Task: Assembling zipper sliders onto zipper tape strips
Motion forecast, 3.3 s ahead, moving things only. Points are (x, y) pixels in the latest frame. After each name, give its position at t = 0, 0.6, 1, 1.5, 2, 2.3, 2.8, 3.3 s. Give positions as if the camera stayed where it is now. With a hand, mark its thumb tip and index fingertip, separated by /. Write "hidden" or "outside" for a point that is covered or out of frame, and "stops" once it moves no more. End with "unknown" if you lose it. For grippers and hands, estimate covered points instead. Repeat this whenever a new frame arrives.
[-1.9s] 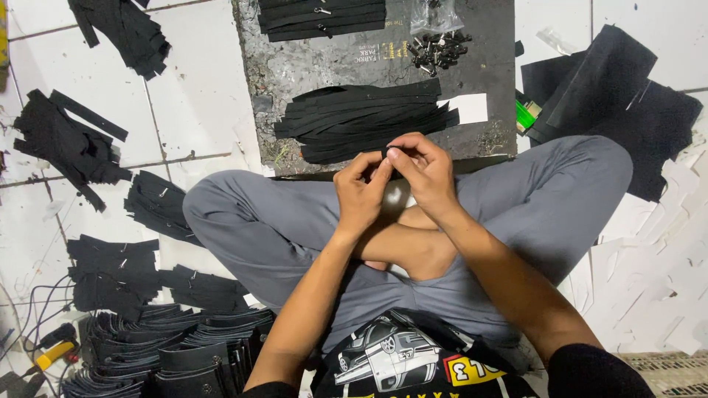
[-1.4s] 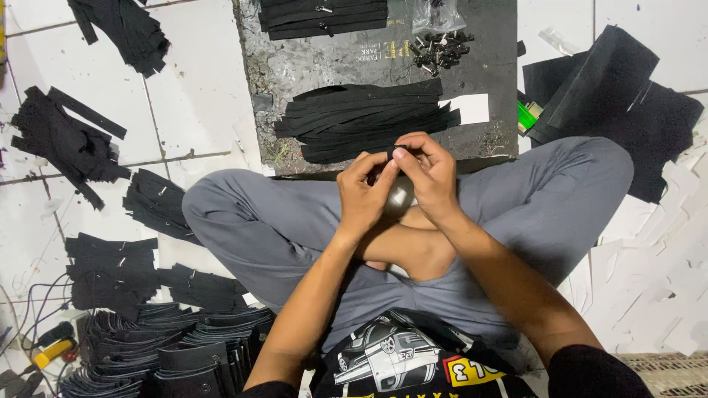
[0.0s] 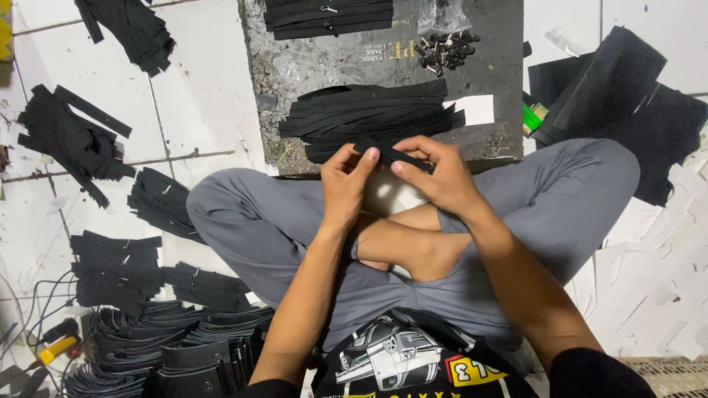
left hand: (376, 151)/(373, 158) (351, 144)/(352, 151) (346, 145)/(345, 143) (337, 169)/(337, 173) (341, 139)/(341, 132) (359, 145)/(356, 139) (369, 152)/(369, 159) (348, 144)/(351, 149)
right hand: (399, 168)/(394, 150) (413, 163)/(402, 137) (414, 161)/(409, 142) (418, 151)/(415, 162) (414, 173)/(404, 148) (397, 173)/(391, 162) (395, 172)/(394, 174) (419, 172)/(402, 142)

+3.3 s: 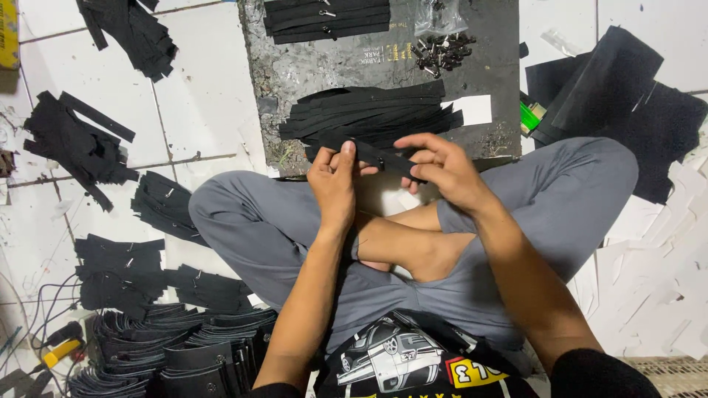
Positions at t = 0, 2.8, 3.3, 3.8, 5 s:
right hand: (416, 172)/(400, 144) (408, 94)/(403, 83) (359, 114)/(357, 93) stops

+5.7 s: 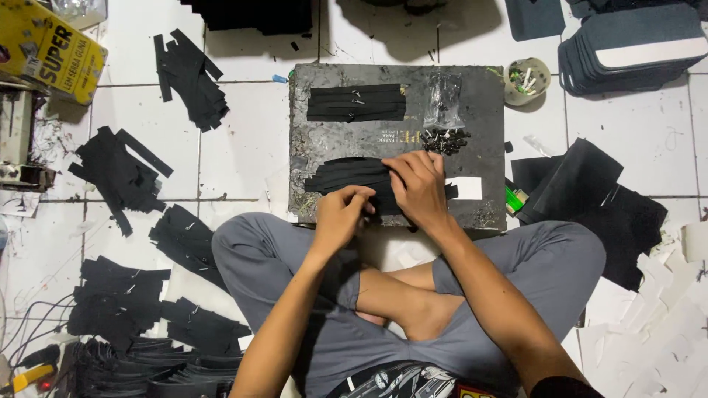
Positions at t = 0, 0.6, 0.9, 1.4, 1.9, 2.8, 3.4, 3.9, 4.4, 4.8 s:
black zipper tape strip: (378, 201) (389, 188) (386, 195) (397, 219) (394, 221) (396, 211) stops
small metal zipper slider: hidden hidden hidden hidden hidden hidden hidden (431, 190) (423, 197) (419, 201)
left hand: (365, 197)/(374, 196) (385, 183)/(386, 188) (377, 181)/(377, 180) (397, 208)/(392, 210) (391, 205)/(393, 211) (392, 206)/(392, 206) (396, 206)/(399, 203) (395, 204)/(399, 204) (390, 202)/(393, 201) (388, 202)/(392, 195)
right hand: (391, 172)/(384, 162) (393, 195)/(396, 178) (392, 199)/(397, 198) (403, 201)/(403, 195) (400, 212)/(400, 205) (416, 191)/(415, 187) (431, 158)/(434, 156) (433, 190)/(431, 169) (429, 197)/(421, 190) (428, 196)/(418, 196)

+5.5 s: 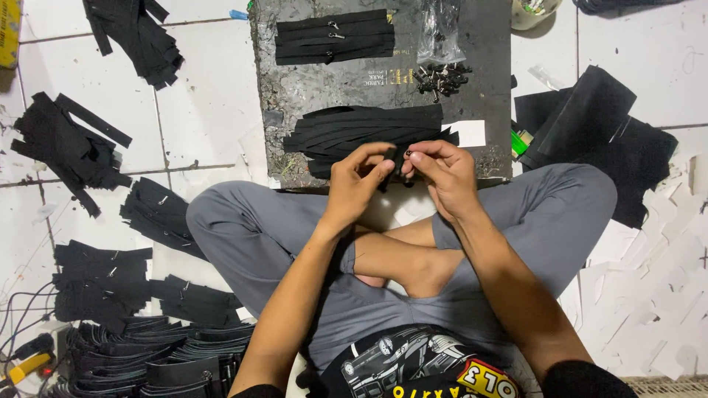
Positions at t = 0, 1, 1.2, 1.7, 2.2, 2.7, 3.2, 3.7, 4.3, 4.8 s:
black zipper tape strip: (393, 165) (395, 163) (395, 163) (393, 164) (395, 165) (397, 168) (398, 171) (397, 176) (397, 179) (401, 172)
left hand: (390, 164)/(390, 147) (392, 166)/(390, 145) (392, 166)/(391, 145) (392, 167)/(392, 148) (391, 161)/(389, 143) (389, 161)/(389, 160) (390, 163)/(390, 167) (391, 169)/(389, 171) (390, 174)/(388, 177) (395, 167)/(394, 165)
right hand: (414, 154)/(411, 148) (410, 160)/(408, 154) (409, 162)/(408, 156) (406, 163)/(405, 157) (405, 164)/(406, 154) (405, 161)/(404, 154) (405, 159)/(400, 156) (403, 165)/(396, 165) (403, 168)/(397, 169) (408, 167)/(405, 151)

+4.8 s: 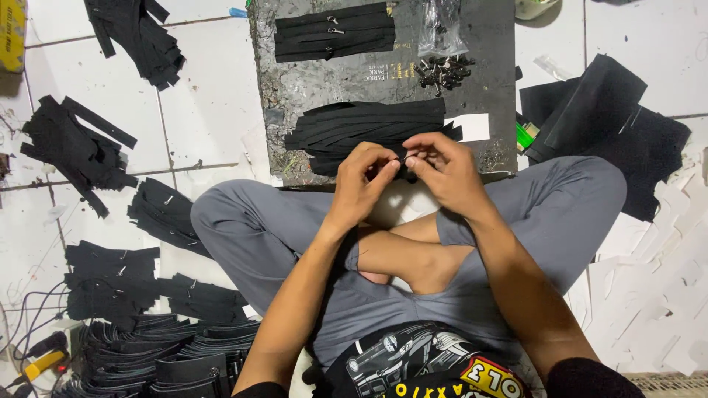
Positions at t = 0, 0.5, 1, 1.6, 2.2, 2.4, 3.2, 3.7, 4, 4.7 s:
right hand: (410, 163)/(407, 147) (410, 164)/(412, 158) (406, 160)/(406, 158) (402, 167)/(402, 157) (405, 163)/(405, 157) (403, 164)/(404, 155) (399, 159)/(400, 157) (401, 160)/(402, 157) (398, 160)/(399, 157) (396, 175)/(402, 174)

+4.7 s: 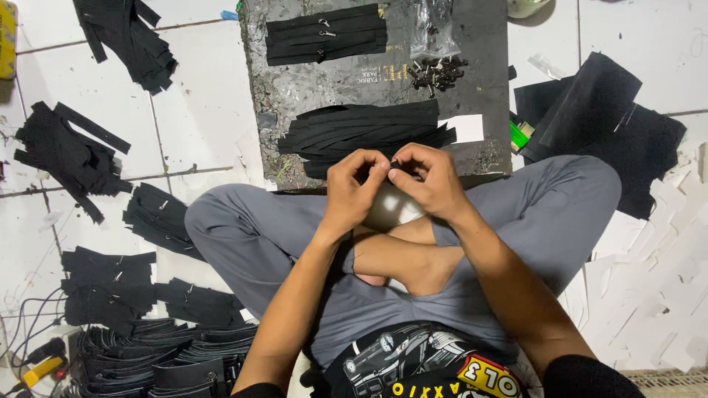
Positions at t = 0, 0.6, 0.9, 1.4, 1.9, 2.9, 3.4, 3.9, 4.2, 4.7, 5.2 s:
black zipper tape strip: (392, 167) (381, 163) (383, 164) (379, 166) (379, 161) (362, 128) (322, 40) stops
small metal zipper slider: (393, 165) (381, 165) (381, 166) (381, 167) (375, 154) (359, 123) (320, 33) stops
black zipper tape strip: hidden hidden hidden hidden hidden hidden hidden (371, 111) (383, 116) (377, 161) (391, 171)
left hand: (382, 163)/(386, 164) (368, 153)/(368, 150) (376, 158)/(376, 156) (356, 147)/(359, 145) (369, 152)/(370, 163) (318, 125)/(315, 126) (282, 70)/(235, 40) (340, 135)/(342, 123) (353, 141)/(358, 136) (364, 138)/(366, 142) (385, 163)/(384, 158)
right hand: (391, 176)/(397, 174) (394, 173)/(390, 144) (390, 168)/(387, 163) (396, 171)/(386, 165) (390, 170)/(387, 170) (415, 126)/(413, 111) (395, 34)/(393, 8) (391, 116)/(390, 110) (393, 117)/(391, 114) (395, 168)/(392, 159) (397, 164)/(396, 156)

